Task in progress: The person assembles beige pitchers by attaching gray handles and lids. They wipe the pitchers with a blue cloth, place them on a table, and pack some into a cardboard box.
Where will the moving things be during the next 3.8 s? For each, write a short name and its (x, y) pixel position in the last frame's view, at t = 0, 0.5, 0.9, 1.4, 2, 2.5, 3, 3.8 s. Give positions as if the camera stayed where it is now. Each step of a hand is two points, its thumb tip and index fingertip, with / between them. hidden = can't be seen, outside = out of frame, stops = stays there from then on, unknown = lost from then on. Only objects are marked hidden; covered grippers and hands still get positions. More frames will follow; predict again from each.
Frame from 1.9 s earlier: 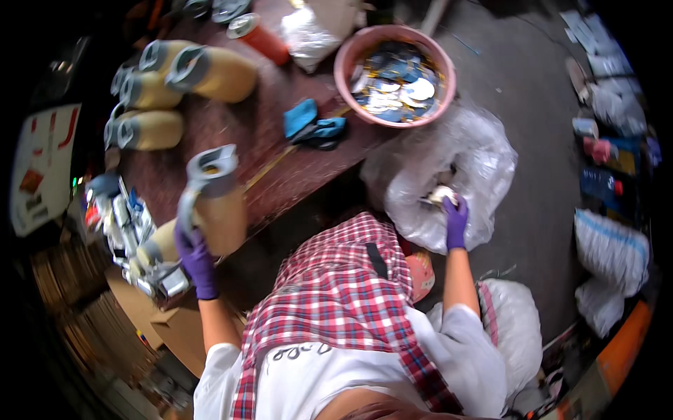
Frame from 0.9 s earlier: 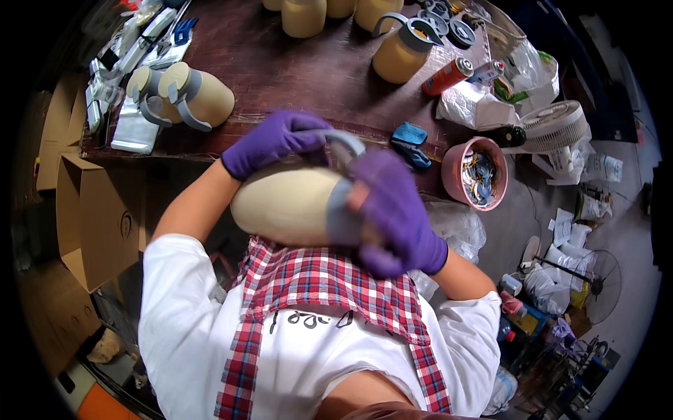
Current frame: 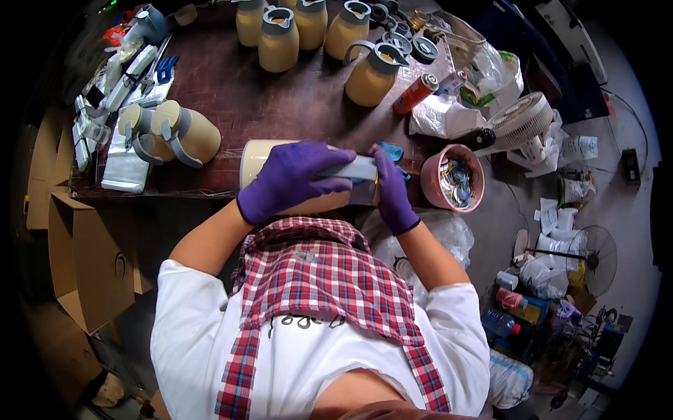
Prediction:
beige pitcher with gray handle: (307, 176) (309, 137) (327, 178) (332, 147) (331, 156) (318, 155) (334, 149) (323, 157)
round beige lid: (379, 181) (384, 176) (390, 170) (408, 147) (400, 133) (388, 142) (410, 128) (387, 142)
left hand: (339, 184)/(345, 153) (354, 202)/(359, 196) (318, 131)/(320, 120) (385, 176)/(390, 151) (318, 91)/(323, 85) (324, 109)/(324, 95) (329, 83)/(336, 78) (340, 145)/(340, 124)
right hand: (377, 159)/(369, 154) (378, 136)/(368, 130) (398, 161)/(378, 131) (409, 129)/(395, 111) (384, 125)/(373, 95) (376, 146)/(372, 89) (393, 110)/(389, 86) (381, 119)/(372, 111)

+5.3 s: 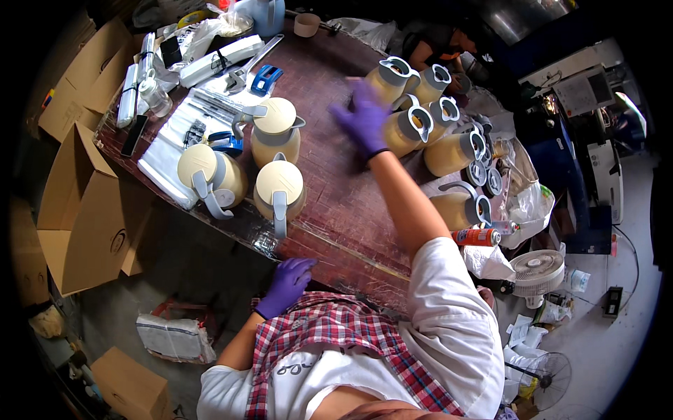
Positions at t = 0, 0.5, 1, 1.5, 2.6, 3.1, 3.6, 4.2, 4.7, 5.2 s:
beige pitcher with gray handle: hidden (407, 237) (372, 256) (346, 241) (448, 333) (425, 286) (417, 289) (452, 305) (423, 248) (425, 246)
round beige lid: hidden hidden hidden hidden (483, 347) (458, 319) (445, 316) (489, 309) (445, 243) (450, 244)
left hand: (309, 275)/(316, 260) (350, 223)/(340, 180) (336, 256)/(336, 244) (319, 252)/(312, 243) (436, 296)/(432, 283) (428, 317)/(446, 311) (421, 308)/(443, 298) (434, 280)/(434, 267) (390, 272)/(392, 261) (399, 306)/(399, 300)
right hand: (328, 108)/(352, 81) (391, 234)/(399, 207) (410, 362)/(412, 358) (398, 334)/(399, 334) (482, 342)/(488, 323) (456, 301)/(464, 279) (445, 291)/(449, 275) (471, 296)/(473, 287) (478, 307)/(478, 307) (487, 311)/(482, 307)

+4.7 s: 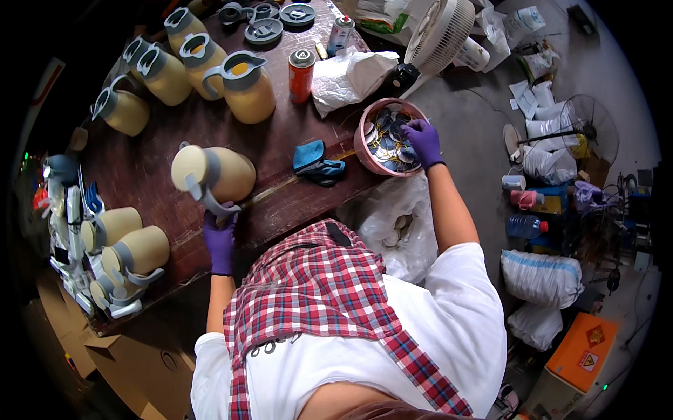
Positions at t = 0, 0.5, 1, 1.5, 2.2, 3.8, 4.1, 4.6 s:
beige pitcher with gray handle: (216, 175) (215, 172) (215, 172) (215, 172) (215, 172) (127, 197) (129, 193) (123, 202)
beige pitcher with gray handle: (247, 88) (247, 88) (247, 88) (247, 88) (247, 88) (247, 88) (247, 88) (273, 74)
round beige lid: (189, 168) (197, 160) (197, 160) (197, 160) (197, 160) (104, 182) (104, 179) (97, 203)
round dark tag with gold string: (405, 131) (362, 142) (253, 210) (214, 185) (188, 206) hidden (122, 201) hidden
left hand: (236, 214)/(226, 205) (256, 239)/(263, 228) (225, 223)/(234, 218) (186, 192)/(200, 180) (187, 208)/(187, 195) (150, 205)/(132, 212) (153, 200)/(147, 202) (214, 220)/(199, 211)
right hand: (401, 131)/(405, 130) (374, 139)/(364, 141) (258, 203)/(255, 206) (215, 187)/(211, 180) (208, 199)/(193, 186) (124, 200)/(117, 212) (124, 195)/(119, 198) (273, 63)/(277, 49)

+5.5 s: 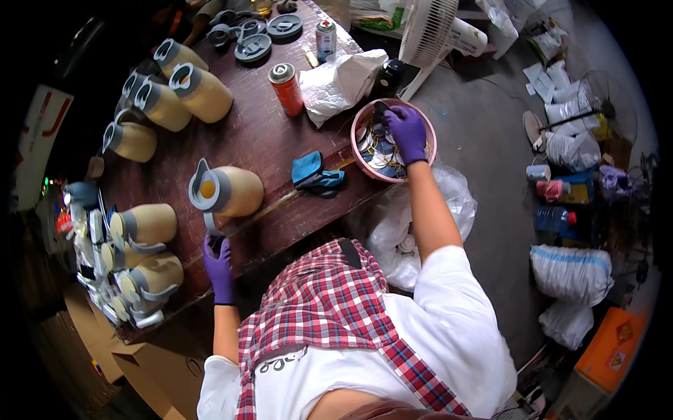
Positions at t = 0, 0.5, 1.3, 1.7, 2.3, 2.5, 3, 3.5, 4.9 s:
beige pitcher with gray handle: (227, 191) (218, 193) (218, 193) (218, 193) (207, 209) (197, 209) (179, 215) (159, 265) (131, 316)
round dark tag with gold string: (383, 111) (240, 205) (179, 232) (163, 235) (153, 204) hidden hidden hidden hidden
left hand: (223, 241)/(212, 231) (253, 223)/(276, 195) (197, 219)/(207, 213) (198, 223)/(190, 205) (173, 182)/(172, 169) (173, 210)/(167, 200) (175, 262)/(164, 246) (146, 284)/(136, 267) (132, 320)/(118, 301)
right hand: (386, 113)/(391, 112) (300, 182)/(292, 175) (221, 212)/(214, 200) (208, 215)/(201, 208) (209, 224)/(189, 206) (206, 235)/(190, 220) (389, 265)/(402, 250) (389, 283)/(396, 271) (111, 277)/(105, 257)

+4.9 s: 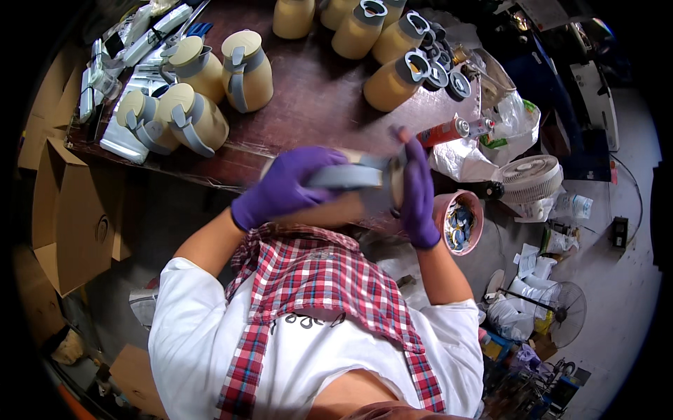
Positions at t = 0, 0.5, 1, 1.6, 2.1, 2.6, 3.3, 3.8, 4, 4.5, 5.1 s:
beige pitcher with gray handle: (331, 189) (314, 170) (291, 173) (303, 130) (276, 95) (273, 90) (269, 59) (261, 76) stops
beige pitcher with gray handle: (293, 16) (293, 16) (293, 16) (293, 16) (293, 16) (293, 16) (301, 17) (331, 112) (336, 138) (335, 145) (331, 131)
round beige lid: (397, 184) (391, 180) (358, 156) (344, 113) (276, 71) (279, 66) (274, 36) (259, 50) stops
round dark tag with gold string: hidden hidden hidden (319, 144) (249, 100) (248, 95) (248, 64) (227, 74) hidden hidden hidden
blue cloth: (400, 193) (400, 193) (400, 193) (400, 193) (400, 193) (400, 193) (400, 193) (400, 193) (400, 193) (382, 169) (372, 143)
left hand: (334, 196)/(341, 164) (355, 225)/(361, 204) (343, 216)/(339, 196) (324, 177)/(323, 163) (277, 138)/(282, 119) (282, 129)/(279, 112) (271, 95)/(261, 87) (331, 132)/(349, 103) (330, 152)/(336, 131) (350, 159)/(347, 143) (352, 152)/(345, 143)
right hand: (416, 166)/(402, 136) (377, 169)/(368, 152) (365, 138)/(361, 129) (350, 94)/(358, 85) (306, 113)/(300, 61) (292, 87)/(284, 58) (309, 17)/(312, 4) (331, 127)/(332, 118) (388, 195)/(391, 186) (381, 175)/(387, 167) (365, 151)/(379, 142)

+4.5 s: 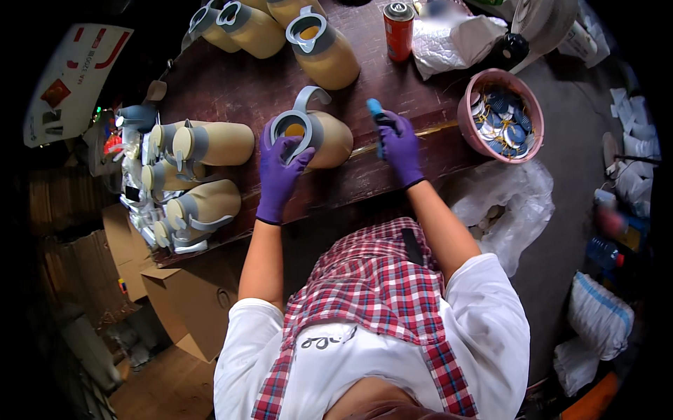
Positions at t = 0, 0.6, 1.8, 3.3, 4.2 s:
beige pitcher with gray handle: (312, 139) (300, 130) (325, 128) (317, 127) (312, 128)
blue cloth: (380, 121) (326, 116) (338, 116) (330, 135) (331, 115)
left hand: (313, 152)/(300, 140) (310, 144)/(303, 138) (324, 145)/(319, 140) (316, 142)/(309, 137) (310, 147)/(306, 142)
right hand: (382, 127)/(383, 114) (325, 130)/(334, 108) (340, 131)/(347, 114) (338, 154)/(341, 121) (328, 149)/(330, 119)

